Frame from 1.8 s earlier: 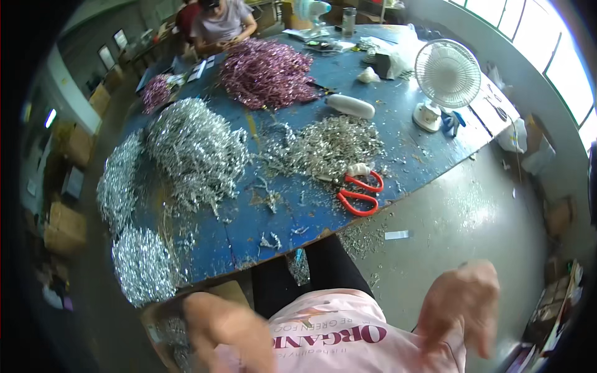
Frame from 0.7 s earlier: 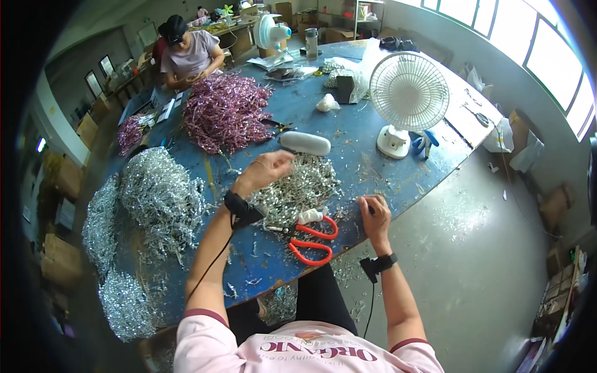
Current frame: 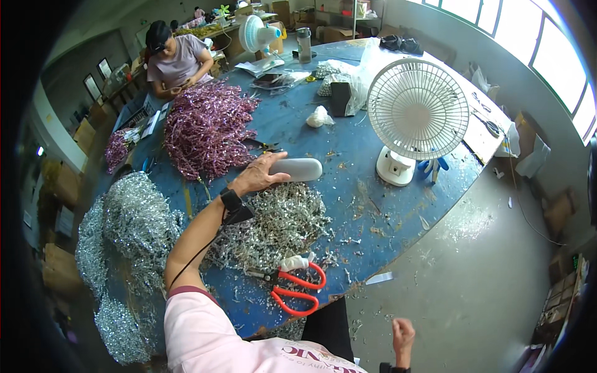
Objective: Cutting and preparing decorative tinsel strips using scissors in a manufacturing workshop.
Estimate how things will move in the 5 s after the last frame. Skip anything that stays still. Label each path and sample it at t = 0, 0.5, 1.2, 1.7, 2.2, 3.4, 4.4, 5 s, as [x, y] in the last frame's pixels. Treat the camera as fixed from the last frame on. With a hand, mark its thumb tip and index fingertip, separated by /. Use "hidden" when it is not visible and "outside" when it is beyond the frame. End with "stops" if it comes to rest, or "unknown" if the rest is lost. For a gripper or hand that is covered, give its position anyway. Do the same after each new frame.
translucent white plastic bag: [320, 117] [320, 117] [269, 143] [216, 174] [246, 291] [226, 340] [222, 343] [202, 342]
left hand: [287, 177]/[285, 156] [318, 136]/[315, 123] [348, 248]/[357, 240] [176, 190]/[193, 172] [267, 253]/[285, 241] [230, 328]/[225, 325] [229, 329]/[228, 319] [208, 333]/[201, 320]
right hand: [394, 323]/[393, 322] [382, 339]/[382, 337] outside outside outside [242, 335]/[244, 317] [239, 323]/[239, 323] [238, 344]/[243, 337]

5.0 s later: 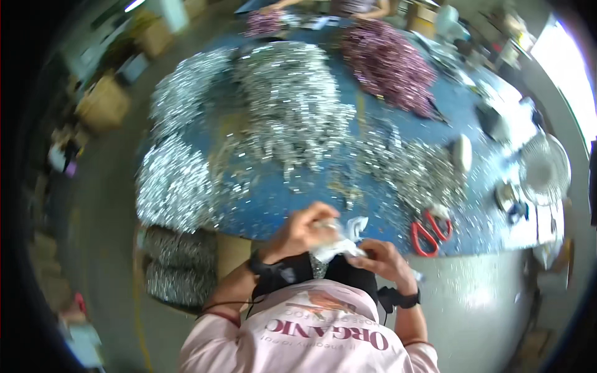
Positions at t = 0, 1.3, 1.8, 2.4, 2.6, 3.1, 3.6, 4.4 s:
translucent white plastic bag: [340, 242] [282, 237] [326, 238] [292, 254] [309, 251] [382, 221] [340, 191] [384, 247]
left hand: [336, 235]/[338, 218] [243, 253]/[248, 241] [325, 254]/[322, 238] [260, 261]/[257, 251] [277, 238]/[279, 238] [347, 224]/[350, 218] [306, 188]/[308, 186] [344, 223]/[343, 233]
right hand: [355, 259]/[360, 255] [492, 226]/[502, 222] [490, 219]/[500, 214] [491, 223]/[504, 216] [481, 240]/[489, 228] [365, 238]/[363, 232] [362, 231]/[361, 220] [422, 248]/[412, 241]

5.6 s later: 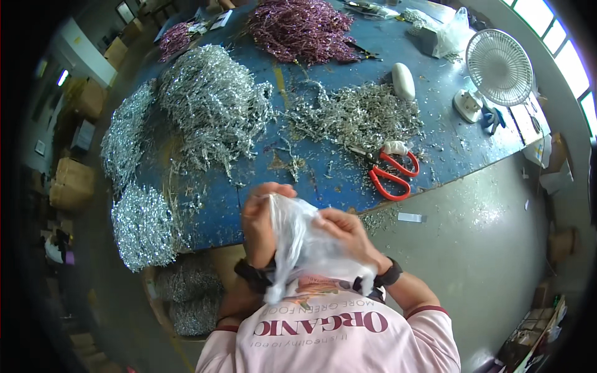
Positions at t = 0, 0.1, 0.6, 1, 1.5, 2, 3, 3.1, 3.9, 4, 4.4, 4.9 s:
translucent white plastic bag: [311, 244] [335, 217] [310, 218] [321, 229] [320, 227] [343, 239] [377, 250] [397, 260] [419, 254] [421, 258] [430, 274] [440, 294]
crumpled white tissue: hidden hidden hidden hidden hidden [296, 232] [317, 211] [337, 217] [292, 193] [330, 249] [295, 254] [413, 230]
left hand: [272, 199]/[274, 185] [243, 200]/[239, 183] [283, 230]/[286, 218] [301, 231]/[309, 222] [321, 215]/[322, 207] [289, 232]/[288, 202] [313, 224]/[314, 198] [319, 227]/[327, 197] [250, 175]/[259, 197] [231, 180]/[237, 191] [208, 206]/[211, 204] [217, 255]/[211, 236]
right hand: [317, 222]/[311, 221] [340, 206]/[332, 207] [361, 194]/[346, 199] [353, 193]/[343, 205] [334, 201]/[310, 202] [404, 190]/[386, 197] [384, 235]/[382, 197] [416, 244]/[411, 191] [436, 228]/[433, 177] [431, 227]/[429, 175] [416, 227]/[416, 174] [411, 229]/[412, 177]

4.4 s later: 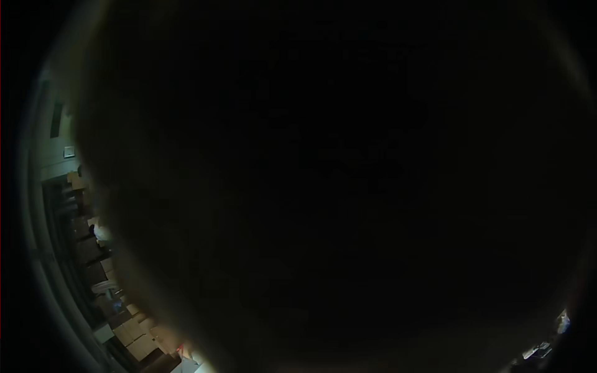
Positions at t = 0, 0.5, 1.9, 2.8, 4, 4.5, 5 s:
translucent white plastic bag: [511, 218] [520, 252] hidden [405, 74] [374, 65] [385, 129] [375, 121]
crumpled white tissue: [317, 177] [535, 135] [459, 230] [400, 82] [417, 158] [316, 112] [340, 169]
left hand: [155, 117]/[160, 113] [167, 196]/[162, 165] [134, 214]/[135, 196] [362, 118]/[378, 103] [423, 179]/[437, 146] [273, 105]/[314, 70] [194, 100]/[252, 30]
right hand: [500, 142]/[489, 67] [493, 144]/[484, 71] outside outside outside [382, 107]/[375, 96] [349, 176]/[352, 164]

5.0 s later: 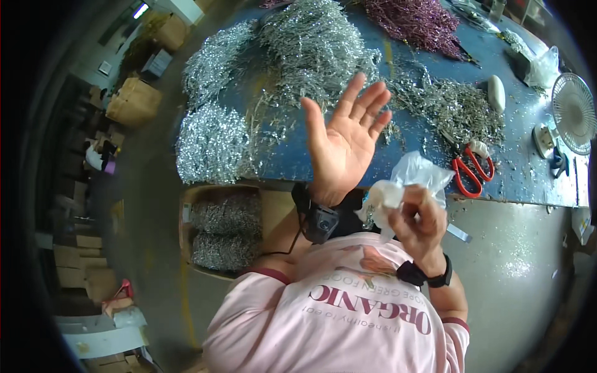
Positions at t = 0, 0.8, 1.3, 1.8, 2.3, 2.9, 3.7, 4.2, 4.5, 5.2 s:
translucent white plastic bag: [420, 177] [407, 183] [402, 188] [412, 181] [412, 187] [422, 186] [420, 160] [411, 164] [405, 187] [391, 245]
crumpled white tissue: [383, 201] [364, 212] [354, 209] [381, 206] [366, 206] [351, 147] [426, 164] hidden hidden hidden
left hand: [304, 98]/[369, 76] [312, 87]/[363, 74] [319, 85]/[371, 73] [311, 87]/[363, 69] [323, 88]/[372, 72] [350, 169]/[357, 148] [407, 158]/[413, 148] [397, 202]/[414, 178] [382, 185]/[395, 187] [419, 230]/[438, 215]
right hand: [386, 210]/[394, 200] [361, 234]/[364, 220] [354, 242]/[349, 225] [372, 238]/[381, 220] [360, 244]/[361, 224] [441, 186]/[452, 158] [420, 209]/[440, 188] [439, 191]/[450, 173] [426, 211]/[427, 185] [374, 251]/[374, 205]

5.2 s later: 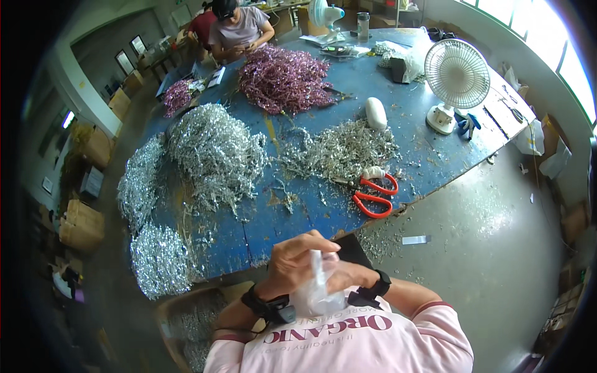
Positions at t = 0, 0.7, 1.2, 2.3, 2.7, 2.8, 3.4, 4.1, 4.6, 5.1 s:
translucent white plastic bag: [317, 289] [297, 260] [308, 272] [297, 265] [301, 272] [304, 276] [313, 245] [320, 275] [317, 278] [327, 277]
left hand: [330, 269]/[333, 252] [272, 253]/[267, 230] [295, 279]/[318, 259] [283, 249]/[284, 244] [280, 276]/[290, 280] [272, 257]/[286, 263] [314, 266]/[312, 256] [317, 279]/[323, 269] [314, 275]/[316, 270] [323, 280]/[330, 272]
right hand: [311, 299]/[294, 264] [304, 277]/[298, 266] [309, 267]/[301, 258] [309, 289]/[305, 273] [314, 284]/[312, 281] [312, 297]/[311, 297] [309, 271]/[302, 246] [327, 275]/[315, 251] [325, 276]/[321, 262] [327, 274]/[331, 267]

